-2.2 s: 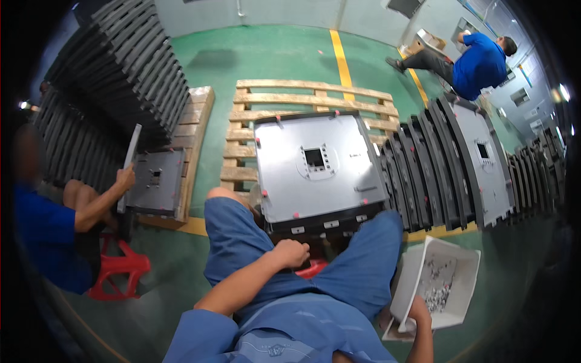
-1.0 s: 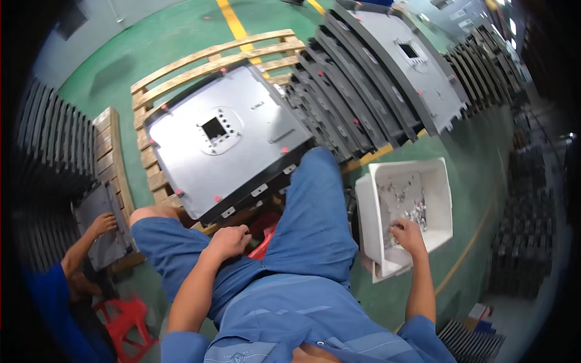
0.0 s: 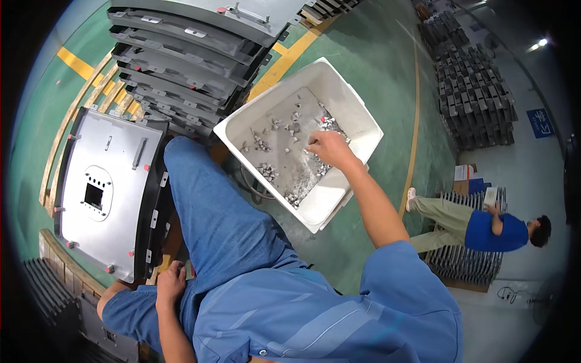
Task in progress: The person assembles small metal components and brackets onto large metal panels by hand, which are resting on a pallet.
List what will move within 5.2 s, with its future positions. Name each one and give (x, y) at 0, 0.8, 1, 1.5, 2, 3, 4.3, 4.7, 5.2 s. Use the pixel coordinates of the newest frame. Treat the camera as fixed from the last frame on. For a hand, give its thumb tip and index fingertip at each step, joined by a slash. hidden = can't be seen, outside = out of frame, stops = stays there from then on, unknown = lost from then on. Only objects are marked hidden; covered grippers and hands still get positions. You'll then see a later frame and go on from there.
handful of small silver caps: hidden hidden hidden hidden (161, 264) (118, 246) (73, 208) hidden hidden
left hand: (183, 269)/(181, 266) (183, 268)/(180, 267) (183, 268)/(180, 267) (180, 264)/(180, 262) (143, 252)/(155, 240) (106, 237)/(113, 228) (68, 208)/(73, 200) (72, 200)/(79, 196) (69, 201)/(73, 192)
right hand: (310, 148)/(312, 144) (312, 138)/(314, 134) (294, 150)/(293, 145) (299, 138)/(300, 132) (163, 266)/(155, 261) (108, 193)/(111, 192) (116, 180)/(117, 176) (77, 191)/(83, 188) (74, 169)/(79, 175)

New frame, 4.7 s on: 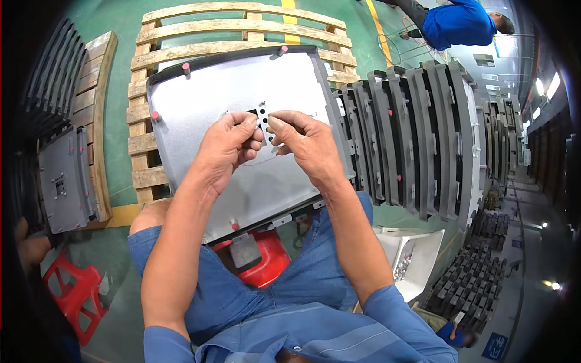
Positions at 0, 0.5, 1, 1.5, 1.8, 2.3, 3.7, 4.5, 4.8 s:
handful of small silver caps: hidden hidden hidden hidden (205, 107) (201, 110) (225, 103) hidden hidden
left hand: (257, 117)/(259, 119) (234, 98)/(244, 96) (219, 96)/(228, 92) (202, 83)/(213, 86) (196, 90)/(213, 88) (191, 87)/(203, 95) (217, 91)/(226, 105) (226, 113)/(229, 117) (221, 117)/(228, 124)
right hand: (276, 122)/(273, 122) (285, 94)/(277, 102) (317, 152)/(306, 169) (307, 128)/(301, 126) (284, 104)/(282, 106) (272, 104)/(273, 106) (267, 105)/(270, 104) (231, 127)/(231, 125) (233, 133)/(232, 129)

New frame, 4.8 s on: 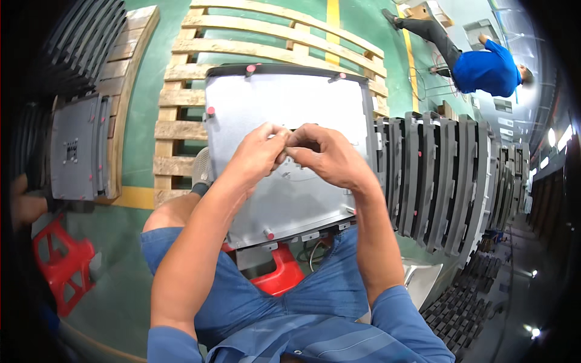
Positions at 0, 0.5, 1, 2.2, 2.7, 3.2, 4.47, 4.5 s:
small silver cap: (289, 132) (290, 125) (285, 125) hidden hidden hidden (295, 115) (295, 115)
small silver cap: hidden hidden hidden hidden (297, 136) (304, 155) (286, 170) (286, 170)
left hand: (286, 131)/(289, 138) (246, 113)/(250, 108) (247, 107)/(249, 106) (275, 102)/(276, 117) (289, 126)/(298, 134) (299, 135)/(302, 138) (270, 107)/(273, 105) (269, 107)/(272, 105)
right hand: (297, 150)/(294, 145) (293, 126)/(295, 123) (288, 126)/(289, 124) (316, 121)/(323, 125) (310, 141)/(314, 133) (312, 159)/(312, 149) (286, 171)/(295, 172) (286, 171)/(295, 172)

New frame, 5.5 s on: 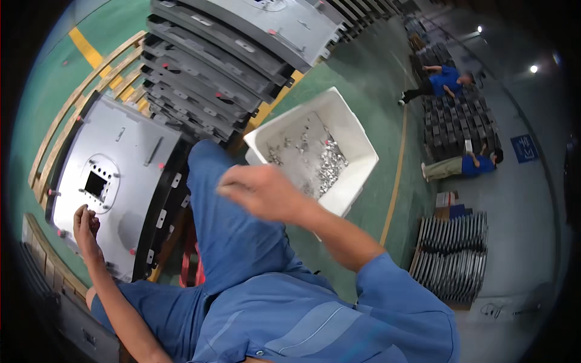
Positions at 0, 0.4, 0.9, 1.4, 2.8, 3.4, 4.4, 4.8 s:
left hand: (83, 210)/(84, 205) (91, 218)/(92, 214) (93, 236)/(93, 232) (100, 236)/(100, 233) (188, 245)/(189, 244) (263, 182)/(236, 165) (267, 191)/(251, 169) (263, 194)/(248, 176)
right hand: (228, 190)/(228, 184) (332, 156)/(330, 150) (331, 143)/(332, 141) (322, 142)/(323, 142) (317, 172)/(316, 171) (303, 168)/(299, 163) (264, 167)/(261, 159) (254, 177)/(250, 170)

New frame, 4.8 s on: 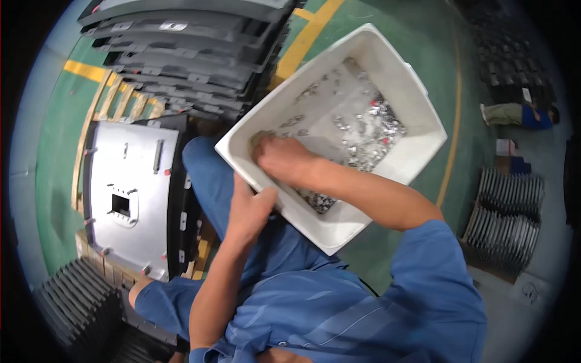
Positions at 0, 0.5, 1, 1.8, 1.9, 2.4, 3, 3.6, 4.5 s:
white plastic parts bin: (332, 139) (333, 138) (336, 137) (338, 135) (344, 135) (347, 136) (362, 131) stops
left hand: (272, 190)/(258, 165) (278, 191)/(273, 172) (274, 193)/(275, 181) (277, 197)/(279, 181) (288, 198)/(289, 179) (309, 187)/(306, 170) (236, 220)/(227, 193) (107, 276)/(108, 271) (94, 237)/(95, 233)
right hand: (268, 161)/(264, 152) (381, 117)/(373, 111) (385, 134)/(385, 132) (389, 137)/(387, 136) (394, 128)/(394, 127) (397, 126)/(399, 123) (247, 210)/(235, 202) (140, 205)/(145, 203) (165, 156)/(168, 155)

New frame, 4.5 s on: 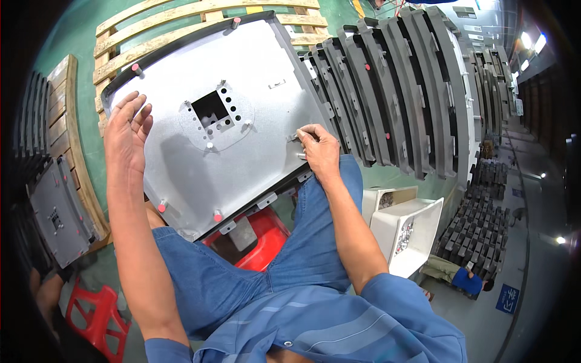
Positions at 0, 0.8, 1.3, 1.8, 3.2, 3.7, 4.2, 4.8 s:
right hand: (300, 134)/(301, 134) (298, 136)/(301, 135) (296, 134)/(303, 134) (303, 125)/(302, 134) (323, 124)/(323, 122) (321, 125)/(323, 122) (315, 122)/(323, 123) (310, 121)/(318, 126)

